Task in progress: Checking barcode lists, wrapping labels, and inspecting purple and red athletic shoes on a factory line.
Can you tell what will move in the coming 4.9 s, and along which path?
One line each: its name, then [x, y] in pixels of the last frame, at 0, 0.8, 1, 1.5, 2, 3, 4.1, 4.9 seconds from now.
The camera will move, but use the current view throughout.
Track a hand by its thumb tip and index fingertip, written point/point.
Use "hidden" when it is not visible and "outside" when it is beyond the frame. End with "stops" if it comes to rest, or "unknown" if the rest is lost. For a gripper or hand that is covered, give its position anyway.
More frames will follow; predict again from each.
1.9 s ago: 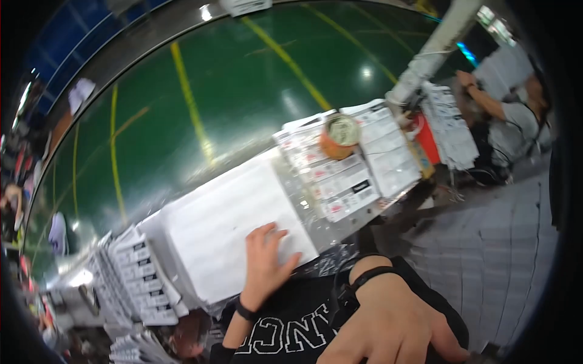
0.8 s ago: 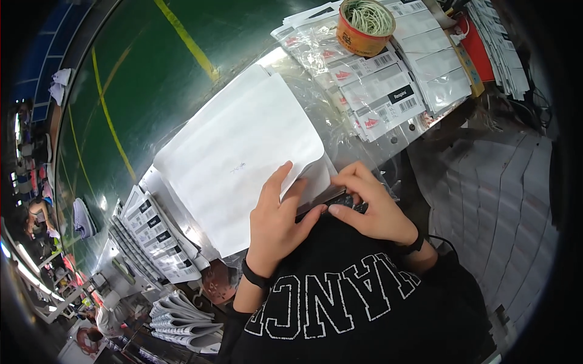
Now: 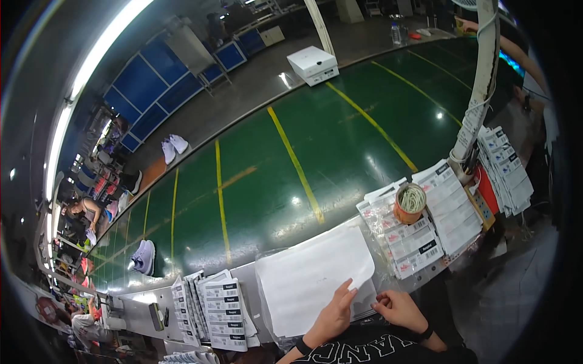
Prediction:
bundle of shoe barcode label sheets: [314, 278] [321, 276] [322, 277] [322, 277] [320, 276] [315, 269] hidden [331, 271]
left hand: [348, 303]/[353, 286] [363, 311]/[365, 291] [363, 311]/[365, 291] [363, 310]/[364, 290] [363, 309]/[364, 288] [322, 286]/[327, 284] [352, 291]/[346, 275] [314, 289]/[319, 285]
right hand: [375, 306]/[381, 300] [378, 300]/[378, 297] [377, 299]/[377, 296] [376, 298]/[375, 293] [376, 296]/[375, 290] [385, 292]/[386, 281] [354, 303]/[364, 294] [387, 305]/[390, 288]

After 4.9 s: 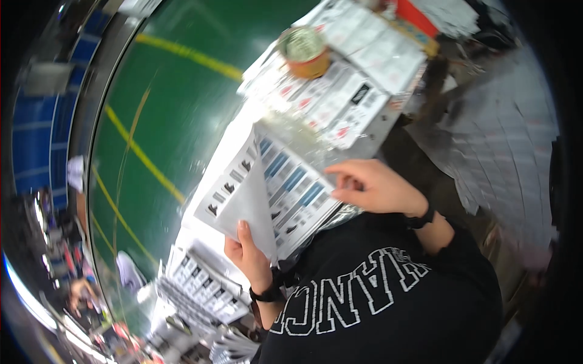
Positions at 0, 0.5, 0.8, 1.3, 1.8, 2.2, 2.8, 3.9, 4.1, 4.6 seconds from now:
bundle of shoe barcode label sheets: [239, 196] [227, 209] [250, 187] [240, 209] [215, 221] [216, 222] [217, 221] [216, 223] stops
left hand: [240, 224]/[245, 215] [231, 237]/[233, 221] [265, 223]/[276, 212] [291, 227]/[271, 208] [255, 216]/[266, 209] [275, 226]/[266, 218] [274, 226]/[269, 213] [275, 222]/[268, 219] [278, 222]/[267, 219] [244, 223]/[264, 214]
right hand: [337, 198]/[327, 175] [318, 205]/[309, 190] [286, 192]/[279, 180] [301, 195]/[284, 190] [266, 216]/[262, 209] [269, 222]/[264, 218] [264, 224]/[255, 211] [267, 219]/[259, 214] [268, 219]/[261, 216] [269, 220]/[266, 222]

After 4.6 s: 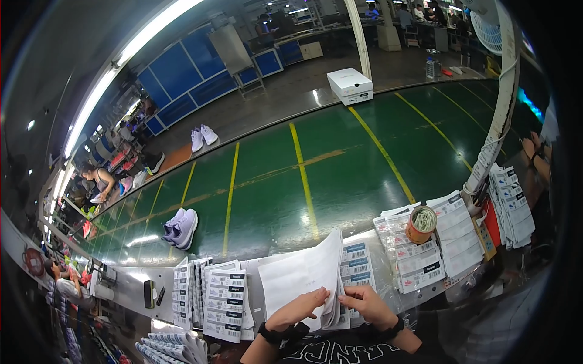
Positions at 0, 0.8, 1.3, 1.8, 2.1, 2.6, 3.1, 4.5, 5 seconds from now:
left hand: [324, 289]/[329, 295] [325, 302]/[328, 302] [330, 301]/[331, 302] [332, 300]/[332, 302] [335, 299]/[330, 305] [334, 303]/[331, 299] [326, 306]/[327, 304] [315, 303]/[315, 294] [290, 305]/[300, 302]
right hand: [339, 298]/[333, 299] [341, 299]/[335, 305] [343, 299]/[337, 304] [340, 301]/[334, 302] [339, 301]/[334, 302] [339, 302]/[335, 302] [340, 301]/[335, 300] [320, 311]/[315, 298] [341, 301]/[333, 298]

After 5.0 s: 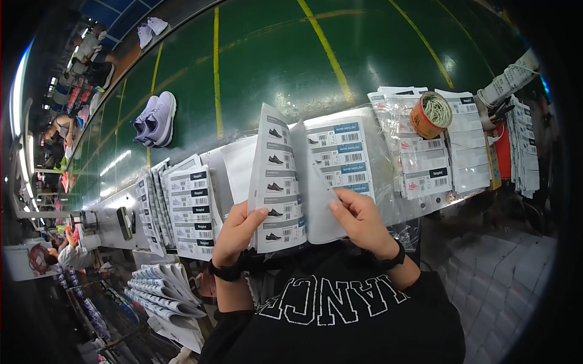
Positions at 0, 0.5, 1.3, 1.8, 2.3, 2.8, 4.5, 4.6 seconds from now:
bundle of shoe barcode label sheets: [287, 182] [291, 178] [296, 182] [302, 179] [258, 193] [334, 193] [330, 196] [326, 199]
left hand: [265, 212]/[277, 205] [249, 212]/[239, 176] [257, 210]/[235, 179] [265, 206]/[260, 193] [186, 221]/[187, 182] [262, 221]/[269, 203] [254, 235]/[251, 205] [255, 241]/[250, 213]
right hand: [331, 206]/[321, 200] [347, 202]/[351, 206] [352, 201]/[359, 201] [355, 206]/[375, 173] [345, 202]/[361, 167] [398, 189]/[391, 174] [415, 209]/[404, 195] [412, 211]/[402, 198]

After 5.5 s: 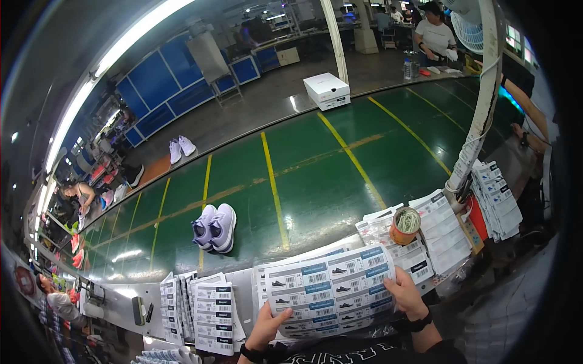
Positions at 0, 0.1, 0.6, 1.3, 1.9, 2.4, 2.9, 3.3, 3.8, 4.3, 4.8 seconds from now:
bundle of shoe barcode label sheets: [332, 291] [331, 288] [337, 304] [341, 304] [327, 300] [320, 311] [316, 312] [308, 303] [337, 290] [345, 293] [336, 299]
left hand: [289, 310]/[289, 298] [286, 310]/[288, 297] [317, 302]/[323, 286] [323, 306]/[315, 284] [312, 312]/[307, 294] [322, 326]/[310, 299] [311, 321]/[310, 309] [313, 320]/[307, 293] [305, 300]/[296, 292] [304, 297]/[319, 284] [292, 301]/[311, 296]
right hand: [384, 280]/[379, 272] [388, 272]/[383, 264] [328, 314]/[321, 296] [356, 275]/[353, 259] [344, 295]/[351, 265] [338, 319]/[338, 298] [331, 326]/[330, 303] [334, 320]/[335, 307] [364, 327]/[353, 312] [361, 330]/[351, 315] [355, 337]/[342, 315]

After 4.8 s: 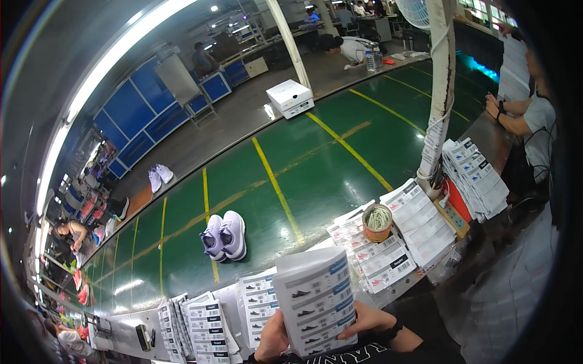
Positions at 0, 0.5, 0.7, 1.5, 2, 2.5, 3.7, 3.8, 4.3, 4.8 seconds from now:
bundle of shoe barcode label sheets: [316, 303] [313, 308] [311, 305] [297, 303] [310, 309] [312, 307] [310, 309] [310, 308] [306, 309] [302, 310]
white rubber band: hidden hidden hidden hidden hidden [387, 210] [378, 203] [392, 208] [343, 283] [339, 306]
left hand: [273, 310]/[293, 303] [269, 320]/[292, 309] [298, 328]/[294, 309] [291, 316]/[285, 306] [296, 311]/[293, 302] stops
right hand: [340, 337]/[326, 317] [340, 338]/[323, 312] [333, 338]/[324, 316] [315, 331]/[314, 306] [388, 222]/[393, 216] [389, 209]/[390, 209] [387, 198]/[389, 199] [398, 200]/[398, 203] [348, 273]/[333, 275] [325, 311]/[334, 281]

